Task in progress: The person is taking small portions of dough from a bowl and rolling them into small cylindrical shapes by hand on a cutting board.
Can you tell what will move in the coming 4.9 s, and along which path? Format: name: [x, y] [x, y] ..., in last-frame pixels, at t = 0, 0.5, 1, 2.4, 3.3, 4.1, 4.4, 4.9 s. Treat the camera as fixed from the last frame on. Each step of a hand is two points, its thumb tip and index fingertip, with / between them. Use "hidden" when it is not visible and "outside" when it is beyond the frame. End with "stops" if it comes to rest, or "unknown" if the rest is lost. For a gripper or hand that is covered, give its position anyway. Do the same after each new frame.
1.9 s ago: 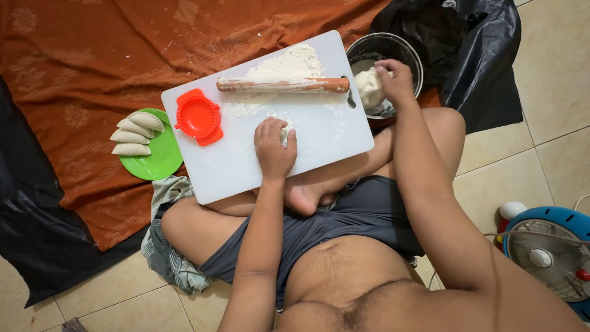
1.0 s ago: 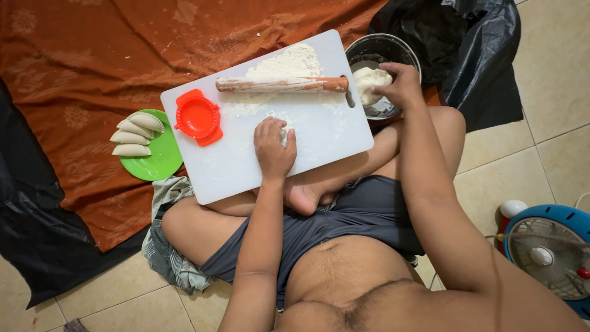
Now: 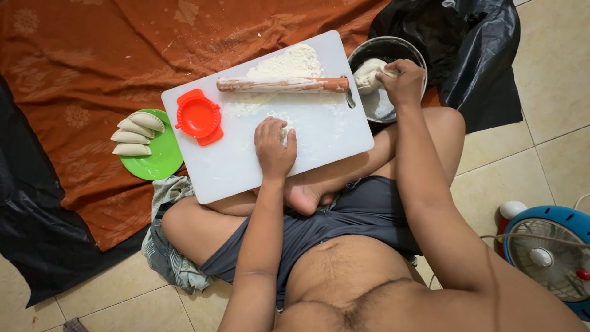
large lump of white dough: [371, 75] [374, 74] [374, 67] [380, 68] [368, 86] stops
small ball of white dough: [284, 136] [282, 135] [282, 135] [284, 135] [283, 134] [277, 135] [263, 128] [268, 123]
small scrap of white dough: hidden hidden hidden hidden [426, 50] [405, 74] [397, 77] [295, 113]
left hand: [291, 132]/[286, 125] [290, 131]/[285, 124] [290, 131]/[285, 123] [291, 131]/[286, 123] [291, 131]/[285, 124] [283, 129]/[279, 121] [263, 124]/[258, 120] [252, 113]/[261, 107]
right hand: [379, 75]/[387, 70] [382, 85]/[393, 65] [386, 64]/[391, 57] [413, 51]/[406, 54] [431, 47]/[427, 41] [415, 51]/[405, 62] [407, 49]/[401, 65] [297, 121]/[294, 99]

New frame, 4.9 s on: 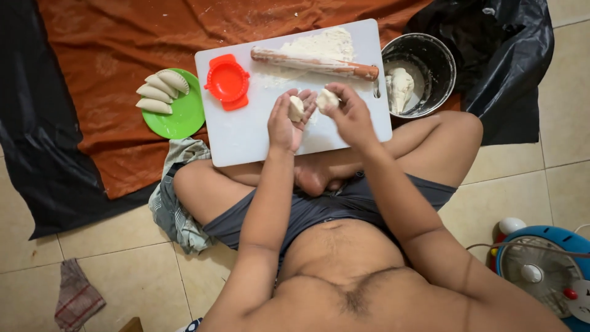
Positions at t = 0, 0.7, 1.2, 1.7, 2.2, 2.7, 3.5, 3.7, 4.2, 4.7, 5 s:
small ball of white dough: [296, 108] [291, 119] [291, 116] [317, 101] [288, 91] [288, 109] [299, 108] [298, 104] [290, 117] [271, 115] [280, 120]
small scrap of white dough: [326, 101] hidden hidden hidden hidden hidden hidden hidden hidden [322, 99] [373, 74]
left hand: [283, 95]/[292, 91] [277, 103]/[298, 95] [269, 94]/[287, 104] [284, 100]/[296, 84] [290, 95]/[284, 78] [273, 84]/[292, 107] [289, 88]/[298, 103] [282, 85]/[291, 101] [282, 93]/[265, 97] [249, 89]/[263, 95] [275, 105]/[275, 103]
right hand: [327, 109]/[328, 87] [293, 128]/[295, 116] [311, 113]/[306, 103] [320, 83]/[313, 82] [320, 91]/[304, 74] [287, 123]/[281, 102] [308, 110]/[312, 100] [293, 118]/[305, 105] [293, 117]/[311, 108] [324, 102]/[328, 91] [376, 82]/[385, 70]

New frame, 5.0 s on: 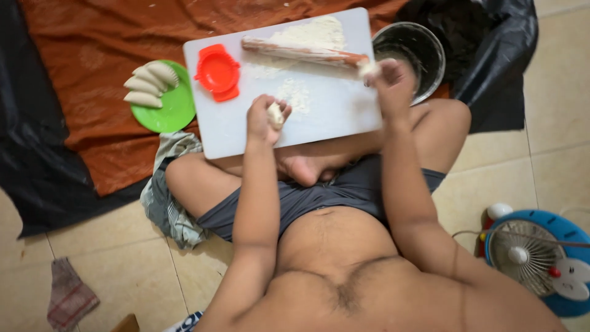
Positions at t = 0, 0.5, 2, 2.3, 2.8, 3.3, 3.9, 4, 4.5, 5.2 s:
small ball of white dough: [275, 115] [276, 125] [319, 97] [298, 97] [285, 104] [304, 95] [287, 87] [284, 95] [290, 91] [295, 92]
left hand: [270, 100]/[270, 97] [261, 98]/[270, 103] [283, 93]/[287, 93] [290, 96]/[293, 84] [270, 85]/[282, 95] [270, 88]/[285, 86] [294, 88]/[285, 73] [281, 88]/[286, 83] [290, 101]/[278, 76] [280, 89]/[293, 88]
right hand: [371, 78]/[380, 66] [400, 82]/[404, 83] [297, 91]/[313, 88] [310, 86]/[304, 81] [318, 85]/[297, 82] [298, 85]/[305, 96] [318, 98]/[307, 60] [325, 94]/[305, 61] [306, 97]/[289, 77] [297, 91]/[299, 99]

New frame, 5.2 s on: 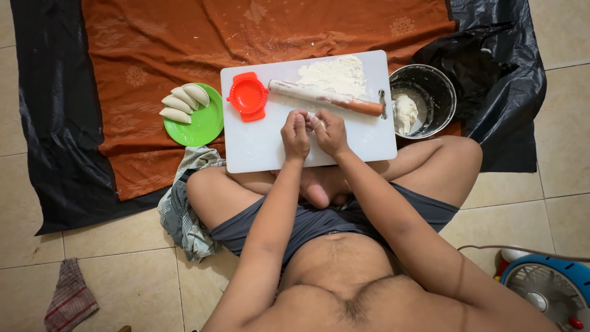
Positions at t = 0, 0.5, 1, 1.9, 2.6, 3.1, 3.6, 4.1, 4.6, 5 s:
small ball of white dough: [311, 118] [314, 113] [311, 117] [309, 124] [311, 115] [291, 115] [314, 120] [327, 115] [293, 125] [315, 127]
left hand: [298, 115]/[308, 115] [306, 112]/[311, 108] [303, 109]/[311, 112] [303, 114]/[305, 116] [304, 112]/[307, 114] [288, 104]/[295, 106] [310, 114]/[306, 107] [299, 115]/[304, 109] [293, 117]/[296, 115] [307, 120]/[313, 133]
right hand: [313, 117]/[313, 124] [319, 111]/[314, 107] [315, 110]/[313, 111] [315, 116]/[314, 119] [317, 107]/[314, 106] [317, 107]/[303, 97] [322, 119]/[314, 108] [316, 109]/[324, 121] [319, 119]/[301, 116] [320, 130]/[314, 115]

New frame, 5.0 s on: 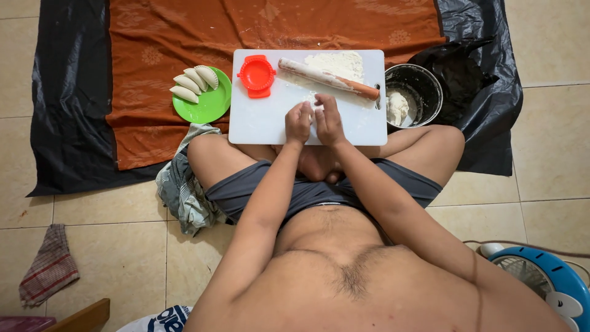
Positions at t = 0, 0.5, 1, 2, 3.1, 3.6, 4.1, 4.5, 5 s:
small ball of white dough: [314, 109] [318, 108] [329, 109] [330, 110] [308, 110] [329, 111] [294, 110] [313, 114] [310, 114]
left hand: [307, 102]/[312, 118] [302, 107]/[307, 101] [311, 105]/[312, 106] [313, 107]/[318, 111] [295, 98]/[299, 94] [303, 108]/[313, 107] [299, 103]/[298, 102] [309, 104]/[311, 111] [306, 112]/[310, 107]
right hand: [318, 108]/[314, 96] [313, 105]/[318, 98] [316, 100]/[326, 102] [315, 102]/[323, 101] [311, 113]/[306, 95] [323, 97]/[322, 106] [318, 102]/[308, 95] [327, 103]/[320, 98] [314, 106]/[320, 110]

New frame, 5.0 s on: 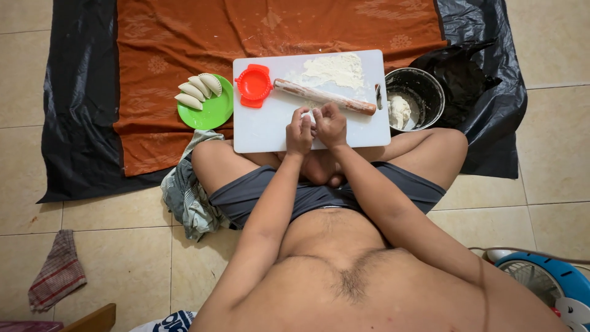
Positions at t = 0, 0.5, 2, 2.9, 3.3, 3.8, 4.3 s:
small ball of white dough: [310, 118] [294, 120] [321, 119] [295, 121] [304, 118] [324, 117] [287, 75]
left hand: [306, 116]/[310, 111] [296, 112]/[294, 105] [300, 112]/[309, 113] [289, 110]/[297, 115] [296, 102]/[303, 107] [301, 103]/[307, 106] [273, 52]/[288, 69]
right hand: [314, 109]/[320, 114] [311, 110]/[309, 95] [307, 112]/[313, 123] [317, 111]/[305, 112] [309, 111]/[303, 114] [326, 98]/[325, 104] [309, 37]/[308, 36]

